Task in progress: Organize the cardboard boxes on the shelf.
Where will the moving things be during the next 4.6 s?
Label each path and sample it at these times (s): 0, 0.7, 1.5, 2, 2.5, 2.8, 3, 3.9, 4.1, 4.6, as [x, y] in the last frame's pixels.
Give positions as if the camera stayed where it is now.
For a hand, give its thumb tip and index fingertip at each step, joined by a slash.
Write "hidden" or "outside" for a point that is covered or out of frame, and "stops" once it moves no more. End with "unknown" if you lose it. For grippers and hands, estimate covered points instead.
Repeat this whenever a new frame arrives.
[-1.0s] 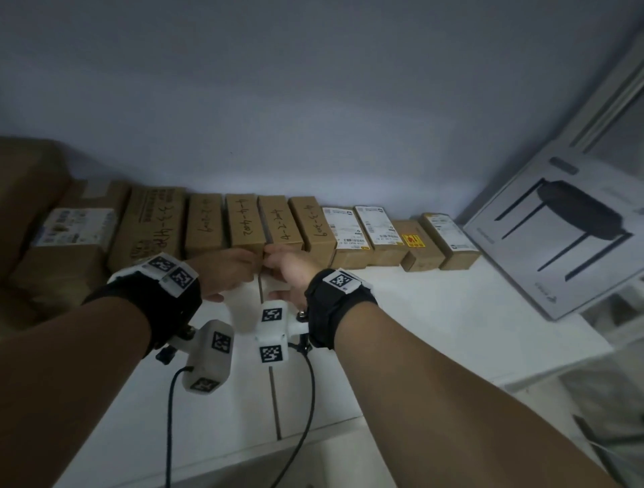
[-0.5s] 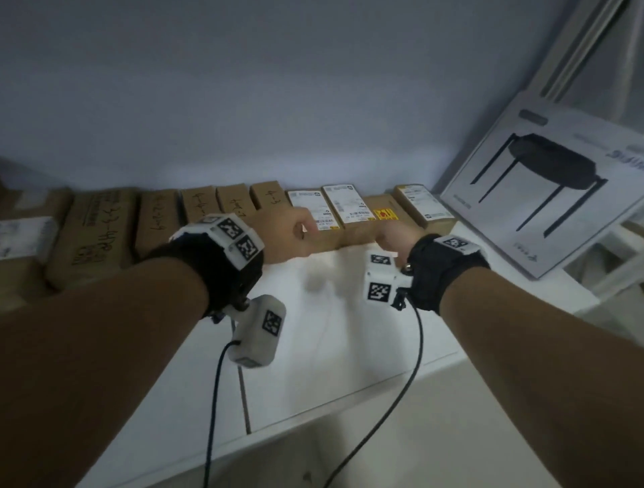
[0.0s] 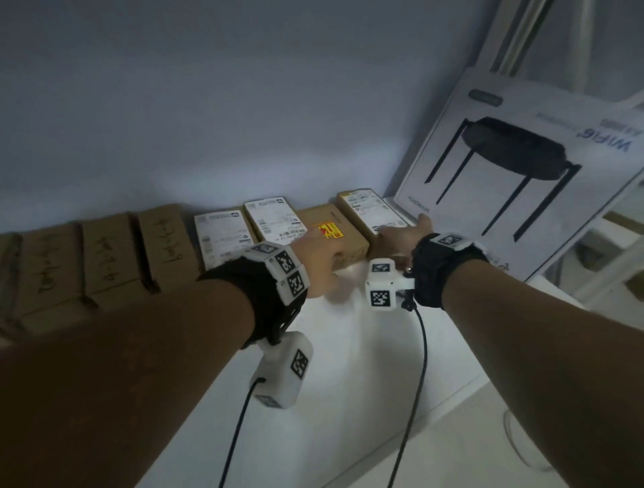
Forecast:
small box with white label: [373, 216] [388, 207] stops
brown box with yellow sticker: [334, 233] [341, 221] [345, 215] stops
long box with white shipping label: [276, 221] [276, 221] [297, 230] stops
wider box with white shipping label: [224, 238] [224, 238] [215, 220] [233, 223] [252, 242] [244, 240] stops
narrow handwritten box 1: [169, 247] [169, 247] [169, 247] [169, 247] [173, 276] [160, 255] [161, 247] [144, 247] stops
narrow handwritten box 2: [113, 260] [113, 260] [113, 260] [113, 260] [113, 260] [114, 256] [116, 253] [119, 242] [130, 250] [130, 250]
narrow handwritten box 3: [50, 277] [50, 277] [50, 277] [50, 277] [50, 277] [50, 277] [46, 248] [55, 279] [42, 258] [42, 258]
narrow handwritten box 4: [7, 277] [7, 277] [7, 277] [7, 277] [7, 277] [7, 277] [7, 277] [7, 277] [7, 277] outside
left hand: [336, 280]/[349, 252] [339, 255]/[340, 253] [271, 255]/[262, 239] [264, 266]/[268, 252] [212, 251]/[203, 220] [138, 289]/[120, 245] [152, 288]/[133, 256] outside outside outside
right hand: [378, 230]/[411, 223] [356, 245]/[351, 247] [299, 230]/[327, 232] [298, 240]/[325, 235] [273, 234]/[278, 236] [139, 265]/[185, 254] [106, 265]/[193, 246] [55, 275]/[86, 271] outside outside

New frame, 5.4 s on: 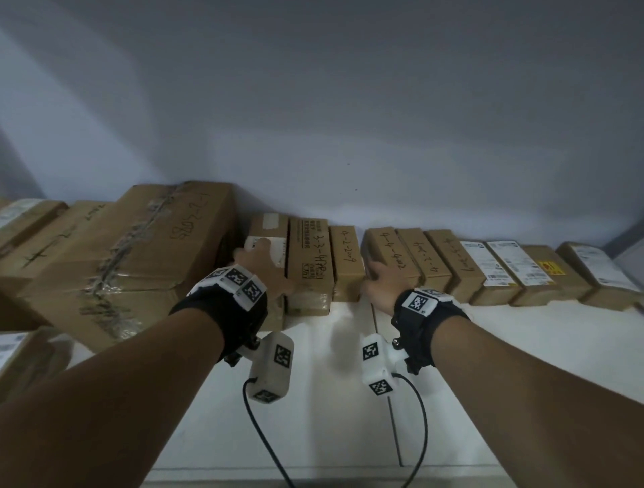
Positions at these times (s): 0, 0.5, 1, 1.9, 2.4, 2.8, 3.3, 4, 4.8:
narrow handwritten box 4: [347, 262] [365, 254] [367, 242] stops
brown box with printed text and handwriting: [310, 265] [333, 265] [316, 246] stops
box with white label and tape patch: [267, 254] [293, 259] [254, 248] stops
large taped cardboard box: [141, 260] [141, 260] [177, 258] [202, 269] [199, 271] [207, 270] [193, 271] stops
medium plain box with handwriting: [52, 250] [52, 250] [52, 250] [52, 250] [52, 250] [93, 259] [99, 261] stops
box with orange and white tape: [20, 226] [20, 226] [20, 226] [20, 226] outside [46, 248] [24, 259] stops
left hand: [294, 287]/[269, 245] [333, 277]/[295, 242] [161, 217]/[136, 208] [127, 249]/[108, 237] outside [36, 278]/[4, 249] outside outside [2, 404]/outside
right hand: [357, 282]/[355, 270] [371, 279]/[367, 271] [289, 252]/[287, 258] [234, 271]/[245, 259] [222, 264]/[236, 254] [233, 264]/[246, 260] [217, 267]/[233, 253] [138, 282]/[142, 276] [222, 319]/[219, 327]

